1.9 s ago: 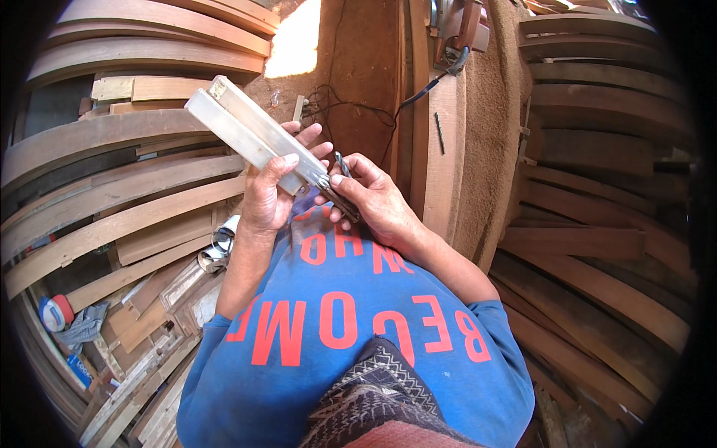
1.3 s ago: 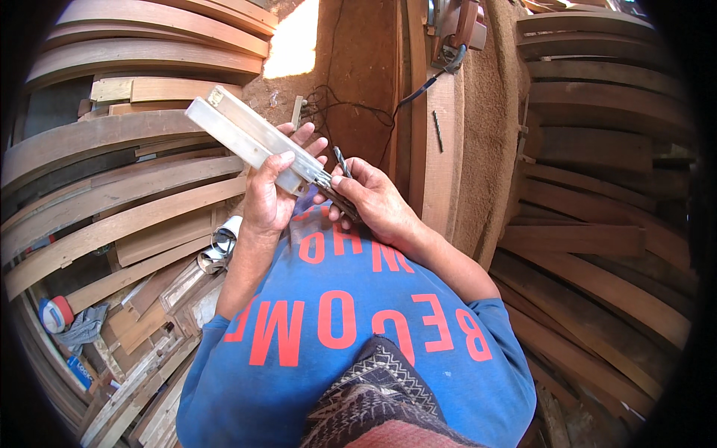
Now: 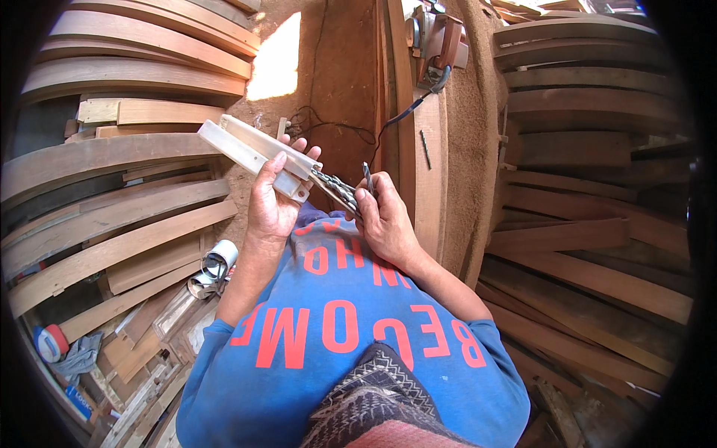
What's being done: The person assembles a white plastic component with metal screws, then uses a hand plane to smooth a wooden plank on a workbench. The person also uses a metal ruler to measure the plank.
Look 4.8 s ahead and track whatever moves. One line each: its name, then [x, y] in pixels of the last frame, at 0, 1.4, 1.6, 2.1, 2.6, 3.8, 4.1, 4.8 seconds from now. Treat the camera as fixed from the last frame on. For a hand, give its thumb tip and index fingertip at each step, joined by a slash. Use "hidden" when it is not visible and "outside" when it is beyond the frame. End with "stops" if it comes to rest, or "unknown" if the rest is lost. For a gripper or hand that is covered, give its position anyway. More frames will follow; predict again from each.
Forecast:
translucent plastic case cover with hang tab: [253, 161] [270, 163] [273, 167] [289, 175] [291, 174] [286, 171] [286, 172] [295, 175]
translucent plastic drill bit tube: [269, 147] [283, 146] [286, 151] [301, 165] [303, 158] [296, 153] [298, 152] [308, 158]
bunch of metal drill bits: [335, 190] [334, 191] [334, 187] [337, 194] [337, 199] [336, 196] [339, 201] [340, 215]
thick dark drill bit: [367, 178] [363, 168] [362, 165] [364, 174] [358, 181] [353, 177] [361, 174] [367, 193]
left hand: [279, 156]/[286, 137] [296, 160]/[306, 146] [298, 161]/[309, 151] [307, 167]/[318, 166] [308, 167]/[321, 163] [305, 165]/[317, 158] [304, 165]/[321, 158] [315, 175]/[331, 169]
right hand: [360, 192]/[362, 194] [355, 180]/[357, 185] [353, 180]/[360, 180] [355, 183]/[357, 189] [351, 190]/[354, 196] [356, 192]/[347, 188] [359, 190]/[352, 188] [350, 205]/[356, 203]

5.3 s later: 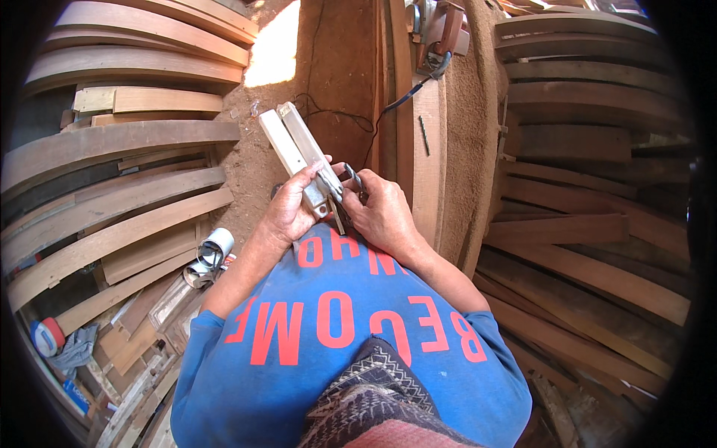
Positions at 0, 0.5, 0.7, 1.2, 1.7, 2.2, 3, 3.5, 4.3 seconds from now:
short thin twist drill bit: hidden hidden hidden [381, 208] [426, 154] [419, 151] stops
thick dark drill bit: [354, 179] [372, 186] [377, 189] [409, 199] [435, 163] [431, 168] [374, 203] [378, 203] [398, 207]
left hand: [315, 163]/[329, 158] [318, 162]/[338, 159] [318, 162]/[338, 158] [319, 160]/[337, 158] [312, 161]/[332, 158] [314, 161]/[332, 158] [313, 162]/[331, 160] [310, 158]/[327, 154] [307, 153]/[316, 146]
right hand: [350, 193]/[354, 192] [357, 200]/[361, 205] [362, 203]/[366, 211] [397, 217]/[400, 223] [429, 165]/[430, 169] [422, 168]/[425, 170] [359, 230]/[377, 212] [367, 214]/[374, 206] [384, 217]/[391, 220]

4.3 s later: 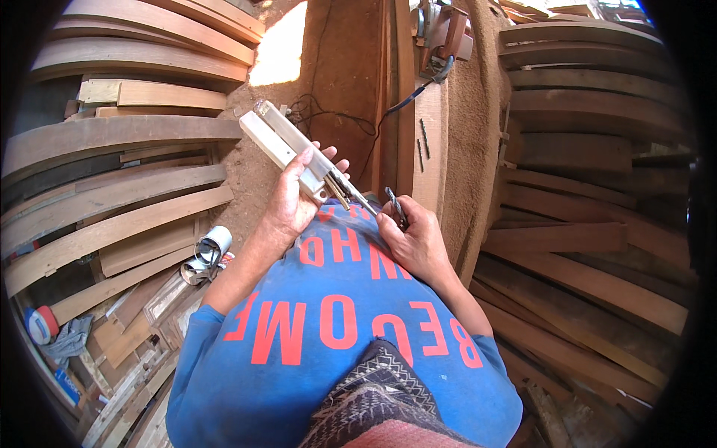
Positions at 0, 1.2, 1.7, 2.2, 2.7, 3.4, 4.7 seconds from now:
translucent plastic case cover with hang tab: [281, 155] [284, 157] [284, 154] [281, 154] [282, 151] [237, 158] [252, 170]
translucent plastic drill bit tube: [292, 136] [297, 141] [299, 138] [295, 138] [297, 138] [248, 139] [263, 167]
bunch of metal drill bits: [344, 189] [336, 185] [334, 176] [343, 178] [328, 171] [286, 172] [278, 181]
thick dark drill bit: [395, 207] hidden hidden [387, 186] [397, 184] [407, 182] hidden
left hand: [307, 150]/[316, 145] [309, 151]/[320, 147] [309, 148]/[319, 145] [304, 144]/[315, 143] [307, 147]/[316, 143] [252, 145]/[265, 137] [267, 173]/[273, 173]
right hand: [381, 216]/[388, 220] [353, 196]/[353, 180] [347, 193]/[352, 185] [372, 184]/[373, 179] [339, 193]/[342, 183] [402, 154]/[398, 153] [343, 166]/[346, 167]

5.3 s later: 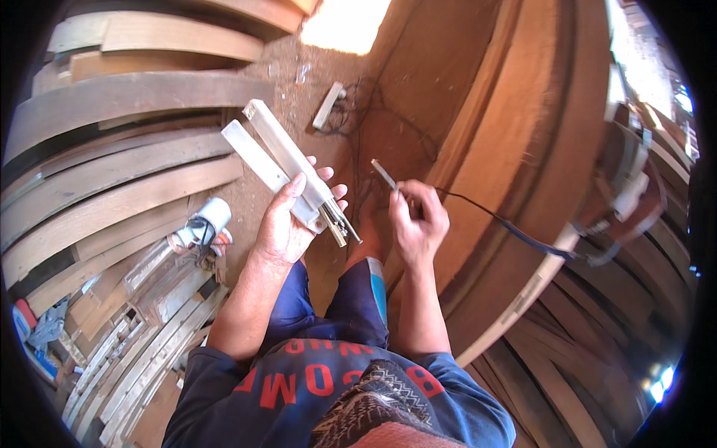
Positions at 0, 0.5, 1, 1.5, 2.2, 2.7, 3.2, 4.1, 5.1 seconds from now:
translucent plastic case cover with hang tab: [269, 174] [244, 298] [297, 323] [308, 312] [324, 308] [332, 325] [354, 324] [364, 318] [367, 319]
translucent plastic drill bit tube: [289, 153] [268, 274] [332, 309] [339, 301] [354, 297] [367, 314] [389, 313] [404, 309] [419, 337]
bunch of metal drill bits: [337, 222] [365, 368] [400, 379] [402, 370] [407, 364] [415, 347] [416, 339] [422, 327] [428, 350]
slim silvery drill bit: [384, 175] [380, 402] hidden hidden hidden hidden hidden hidden hidden
left hand: [294, 175]/[310, 160] [310, 320]/[328, 264] [364, 339]/[378, 299] [367, 324]/[390, 300] [382, 324]/[401, 293] [393, 341]/[410, 309] [407, 338]/[421, 305] [408, 321]/[427, 298] [407, 320]/[423, 299]
right hand: [397, 196]/[401, 191] [392, 404]/[394, 412] [424, 414]/[420, 406] [422, 405]/[420, 396] [425, 402]/[416, 398] [433, 404]/[441, 410] [428, 398]/[442, 392] [437, 376]/[452, 375] [419, 383]/[447, 371]

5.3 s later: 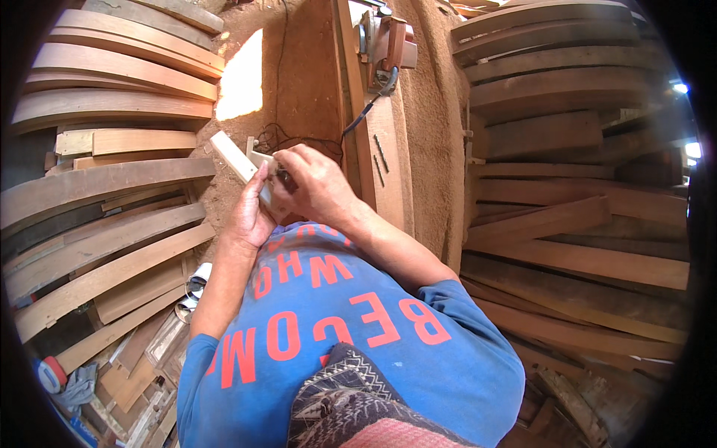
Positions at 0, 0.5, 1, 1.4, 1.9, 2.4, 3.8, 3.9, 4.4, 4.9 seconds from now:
translucent plastic case cover with hang tab: [243, 170] [261, 166] [293, 161] [284, 168] [242, 167] [225, 158] [217, 170] [219, 171] [210, 164] [206, 170]
translucent plastic drill bit tube: [268, 166] [411, 201] [408, 208] [341, 195] [274, 186] [257, 185] [255, 175] [257, 175] [243, 175] [261, 169]
bunch of metal drill bits: [283, 176] [435, 207] [427, 214] [355, 203] [278, 192] [259, 195] [267, 180] [267, 179] [248, 183] [289, 176]
long dark twist drill bit: [381, 153] [381, 153] [381, 153] [381, 153] [381, 153] [381, 153] [380, 151] [381, 151] [294, 193] hidden
short thin twist drill bit: [379, 170] [379, 170] [379, 170] [379, 170] [378, 168] [349, 178] hidden hidden hidden hidden
left hand: [261, 166]/[279, 163] [281, 170]/[297, 171] [317, 179]/[323, 177] [304, 175]/[315, 173] [256, 167]/[269, 170] [243, 161]/[258, 162] [229, 163]/[238, 161] [232, 163]/[241, 161] [224, 159]/[236, 156] [225, 160]/[232, 157]
right hand: [278, 180]/[279, 157] [427, 210]/[432, 189] [416, 215]/[430, 195] [364, 213]/[378, 193] [380, 181]/[388, 180] [381, 199]/[383, 192] [387, 171]/[395, 170] [387, 168]/[393, 169] [343, 206]/[345, 199] [298, 198]/[297, 186]

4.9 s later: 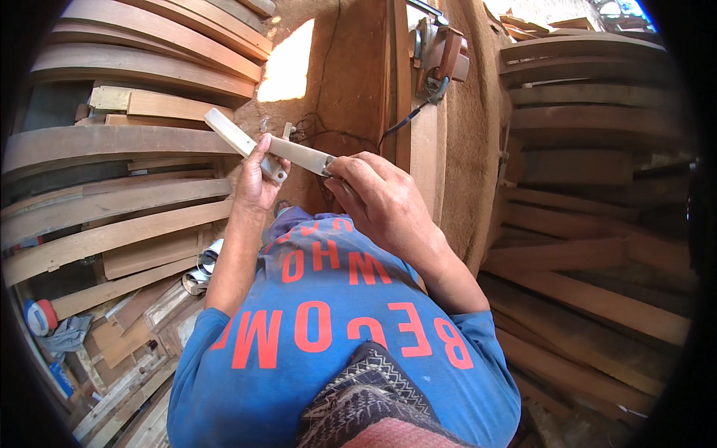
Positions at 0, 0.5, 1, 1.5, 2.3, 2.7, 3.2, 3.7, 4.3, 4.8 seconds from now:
translucent plastic case cover with hang tab: [243, 146] [263, 147] [268, 144] [264, 4] [320, 142] [285, 179] [238, 246] [201, 277] hidden hidden
translucent plastic drill bit tube: [299, 155] [307, 156] [337, 196] [324, 181] [250, 156] [245, 186] [228, 252] [194, 279] hidden hidden
left hand: [264, 139]/[271, 137] [291, 156]/[295, 154] [304, 166]/[308, 167] [292, 145]/[293, 140] [203, 161]/[200, 159] [222, 191]/[221, 187] [229, 264]/[227, 260] [293, 320]/[290, 317] [235, 292]/[235, 290] [275, 180]/[272, 176]
right hand: [337, 188]/[339, 176] [292, 157]/[298, 136] [264, 157]/[279, 147] [252, 31]/[262, 25] [340, 152]/[328, 126] [302, 185]/[291, 164] [249, 250]/[240, 237] [204, 281]/[202, 263] [298, 192]/[304, 178] [419, 153]/[426, 144]

